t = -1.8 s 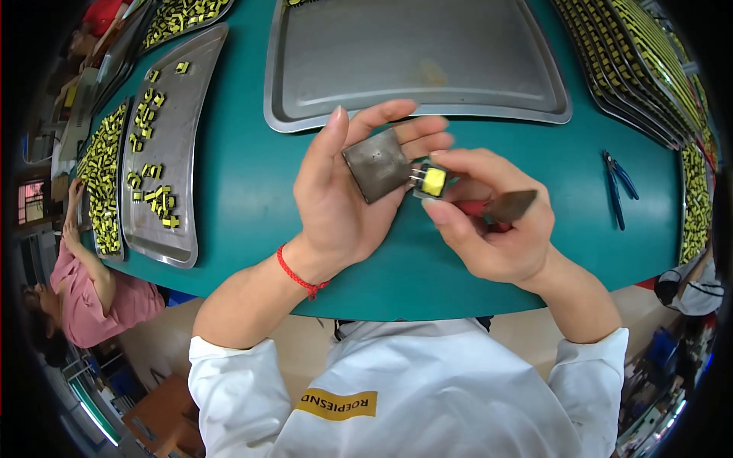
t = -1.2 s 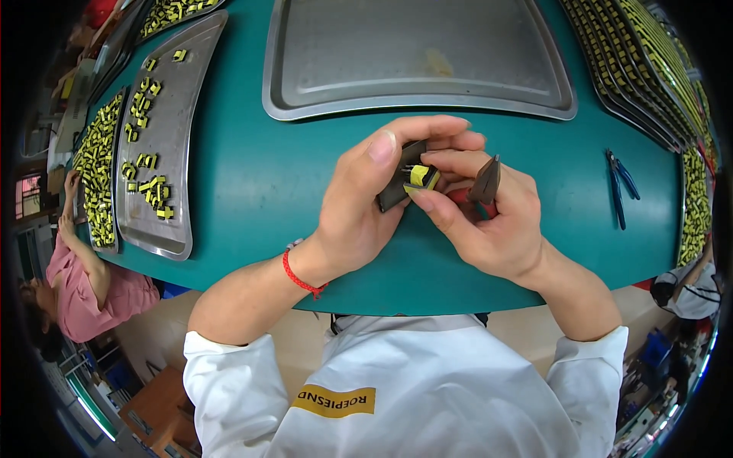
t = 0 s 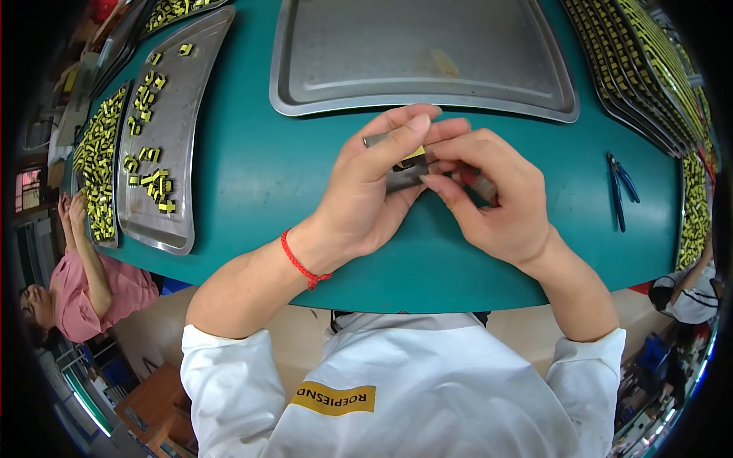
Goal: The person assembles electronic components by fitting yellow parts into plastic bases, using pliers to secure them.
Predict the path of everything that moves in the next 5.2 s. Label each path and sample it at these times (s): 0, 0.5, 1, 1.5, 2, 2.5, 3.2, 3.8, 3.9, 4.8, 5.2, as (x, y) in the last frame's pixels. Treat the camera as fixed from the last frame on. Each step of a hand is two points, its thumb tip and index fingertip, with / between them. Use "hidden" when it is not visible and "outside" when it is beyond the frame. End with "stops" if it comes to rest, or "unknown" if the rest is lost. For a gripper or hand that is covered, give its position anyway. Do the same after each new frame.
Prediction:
red-handled needle-nose pliers: (481, 187) (461, 192) (506, 175) (497, 179) (470, 192) (467, 195) (479, 186) (492, 189) (492, 207) outside outside
square dark metal plate: (396, 163) (401, 166) (394, 159) (393, 168) (393, 188) (391, 181) (418, 179) (374, 147) (368, 143) (414, 152) (431, 163)
small yellow and black transformer: (411, 157) (411, 158) (409, 168) (407, 179) (403, 194) (404, 192) (421, 184) (435, 177) (440, 181) outside outside
left hand: (415, 120)/(437, 111) (392, 104)/(448, 124) (421, 136)/(434, 118) (435, 174)/(439, 116) (429, 189)/(441, 141) (432, 186)/(442, 141) (449, 200)/(444, 106) (365, 103)/(403, 85) (352, 99)/(396, 91) (439, 134)/(451, 136) (452, 146)/(459, 144)
right hand: (444, 175)/(440, 146) (428, 174)/(427, 152) (458, 162)/(455, 125) (445, 185)/(448, 156) (435, 205)/(429, 178) (426, 214)/(425, 177) (432, 199)/(427, 163) (428, 204)/(444, 165) (433, 207)/(458, 170) outside outside

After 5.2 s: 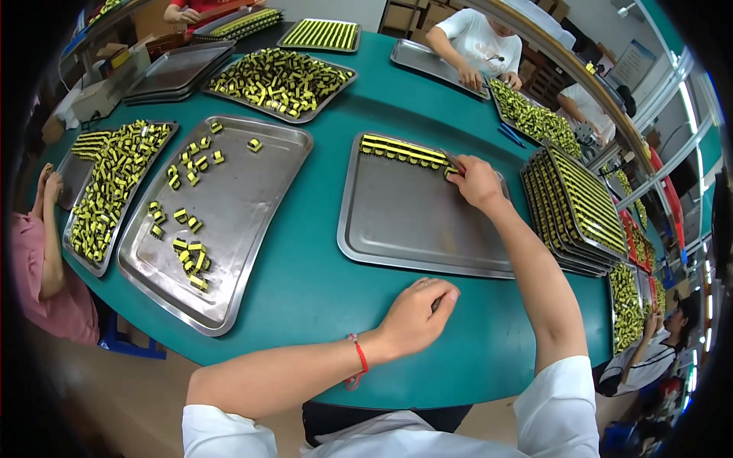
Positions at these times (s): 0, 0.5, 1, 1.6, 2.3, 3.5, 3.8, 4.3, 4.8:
red-handled needle-nose pliers: (458, 166) (454, 158) (511, 253) (455, 285) (438, 290) (471, 278) (474, 279) (469, 273) (478, 283)
square dark metal plate: (436, 303) (440, 299) (433, 291) (358, 272) (248, 236) (440, 297) (432, 297) (427, 288) (415, 283)
small yellow and black transformer: hidden hidden hidden hidden (260, 196) (456, 295) (452, 292) (443, 278) (433, 276)
left hand: (454, 293)/(454, 292) (457, 292)/(456, 293) (450, 284)/(450, 281) (209, 254)/(191, 245) (257, 200)/(260, 184) (462, 311)/(462, 283) (454, 306)/(464, 280) (448, 289)/(453, 262) (438, 281)/(435, 265)
right hand: (451, 174)/(461, 168) (448, 166)/(459, 164) (518, 228)/(501, 228) (455, 294)/(445, 285) (443, 306)/(432, 296) (470, 295)/(451, 293) (464, 296)/(454, 291) (466, 298)/(453, 272) (468, 315)/(463, 291)

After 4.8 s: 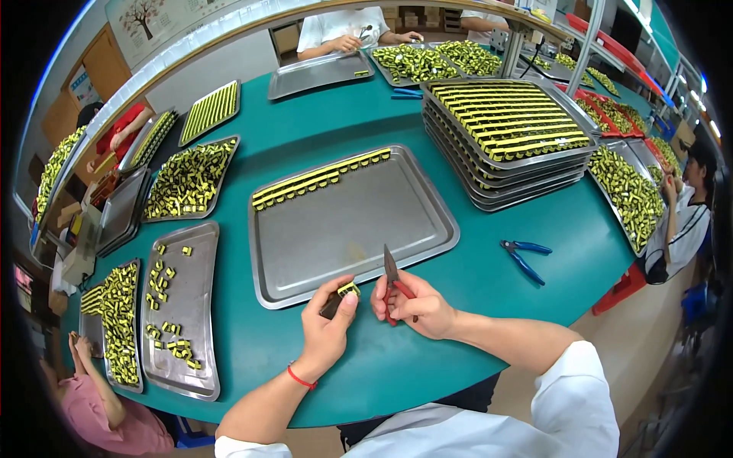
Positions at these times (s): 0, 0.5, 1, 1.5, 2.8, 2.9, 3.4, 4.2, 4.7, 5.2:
red-handled needle-nose pliers: (393, 278) (382, 320) (383, 323) (386, 324) (389, 331) (387, 334) (382, 331) (403, 313) (404, 316) (400, 318)
square dark metal plate: (332, 305) (331, 302) (340, 316) (343, 317) (328, 311) (329, 312) (340, 321) (351, 315) (344, 313) (351, 318)
small yellow and black transformer: (348, 291) (348, 286) (358, 300) (359, 299) (348, 295) (349, 296) (360, 303) (367, 299) (367, 315) (366, 316)
left hand: (351, 295)/(349, 278) (359, 294)/(350, 275) (360, 306)/(356, 286) (356, 305)/(355, 284) (359, 303)/(350, 283) (359, 302)/(348, 283) (366, 307)/(358, 288) (377, 303)/(375, 297) (310, 284)/(368, 271) (323, 297)/(381, 279)
right hand: (396, 314)/(380, 293) (403, 348)/(374, 341) (405, 351)/(379, 345) (409, 354)/(384, 347) (414, 359)/(380, 358) (415, 361)/(379, 362) (410, 355)/(376, 358) (380, 315)/(376, 294) (373, 328)/(371, 304) (371, 332)/(368, 305)

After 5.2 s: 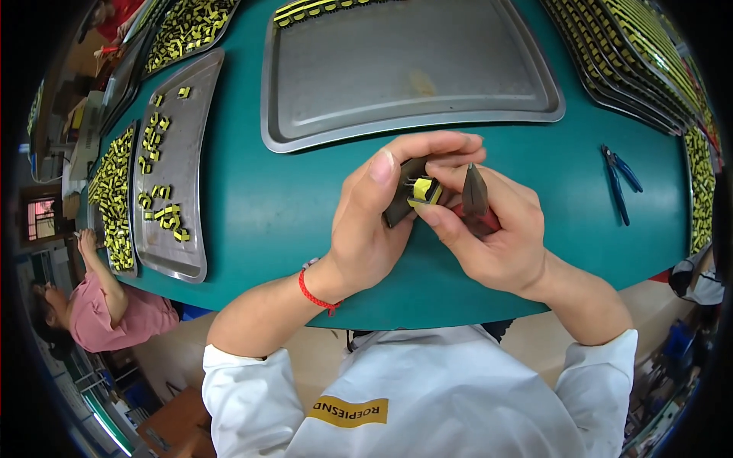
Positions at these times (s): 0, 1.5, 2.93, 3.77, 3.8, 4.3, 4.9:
red-handled needle-nose pliers: (476, 208) (449, 192) (517, 148) (515, 161) (515, 161) (501, 209) (493, 214)
square dark metal plate: (404, 192) (402, 184) (389, 174) (344, 174) (345, 172) (363, 186) (374, 240)
small yellow and black transformer: (425, 191) (407, 178) hidden (329, 164) (330, 165) (384, 195) (397, 227)
left hand: (363, 148)/(462, 138) (385, 128)/(446, 141) (420, 154)/(416, 120) (292, 133)/(369, 74) (295, 132)/(370, 74) (419, 187)/(396, 112) (431, 197)/(425, 115)
right hand: (427, 218)/(432, 173) (434, 189)/(422, 166) (466, 158)/(471, 125) (467, 162)/(471, 134) (467, 162)/(471, 134) (445, 225)/(452, 184) (445, 241)/(456, 206)

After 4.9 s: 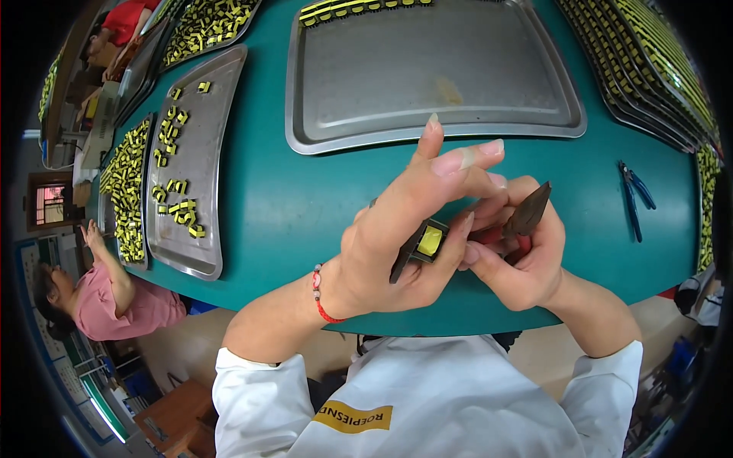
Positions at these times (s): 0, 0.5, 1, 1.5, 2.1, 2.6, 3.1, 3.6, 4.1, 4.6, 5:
red-handled needle-nose pliers: (515, 229) (514, 228) (505, 224) (476, 230) (499, 209) (497, 217) (490, 216) (506, 198) (539, 195) (510, 206) (500, 203)
square dark metal plate: (407, 252) (407, 240) (409, 190) (423, 198) (423, 193) (426, 196) (415, 196) (396, 178) (419, 218) (417, 213) (421, 210)
small yellow and black transformer: (429, 240) (429, 235) (423, 183) (420, 176) (421, 176) (422, 179) (410, 187) (421, 203) (435, 224) (432, 219) (435, 217)
left hand: (459, 210)/(472, 135) (460, 209)/(470, 133) (422, 144)/(448, 138) (400, 132)/(438, 155) (403, 134)/(447, 167) (407, 136)/(448, 168) (422, 154)/(416, 152) (427, 158)/(416, 127) (457, 199)/(460, 136) (464, 202)/(462, 138) (459, 193)/(472, 147)
right hand: (468, 253)/(481, 220) (466, 250)/(480, 212) (461, 224)/(473, 190) (440, 214)/(446, 173) (437, 220)/(456, 161) (441, 223)/(458, 171) (457, 197)/(457, 174) (460, 190)/(471, 155) (491, 182)/(500, 149) (467, 217)/(468, 179) (456, 233)/(454, 177)

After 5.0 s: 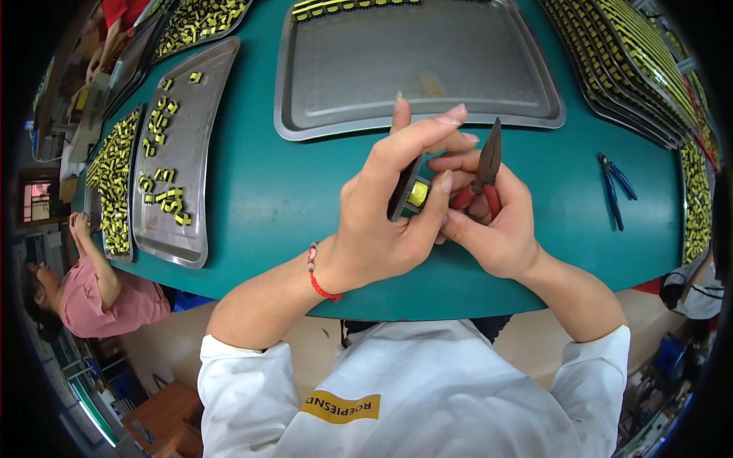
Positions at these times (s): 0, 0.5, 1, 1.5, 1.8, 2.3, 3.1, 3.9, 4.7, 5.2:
red-handled needle-nose pliers: (481, 185) (483, 180) (484, 184) (480, 181) (480, 181) (520, 202) (522, 184) (501, 180) (489, 172) (486, 174)
square dark metal plate: (404, 188) (434, 196) (427, 180) (428, 185) (429, 188) (366, 125) (383, 187) (382, 207) (392, 185) (382, 194)
small yellow and black transformer: (418, 195) hidden hidden hidden hidden (468, 187) (469, 193) (469, 202) (461, 188) (456, 194)
left hand: (441, 174)/(452, 126) (451, 201)/(460, 114) (453, 196)/(442, 107) (439, 182)/(461, 118) (451, 184)/(464, 122) (355, 83)/(404, 97) (443, 182)/(450, 168) (445, 196)/(453, 177) (442, 172)/(443, 172) (440, 177)/(442, 170)
right hand: (438, 215)/(436, 162) (438, 208)/(438, 166) (439, 202)/(436, 167) (438, 202)/(439, 162) (437, 202)/(439, 161) (450, 203)/(472, 164) (477, 220)/(473, 175) (498, 201)/(459, 185) (488, 183)/(447, 182) (482, 195)/(444, 180)

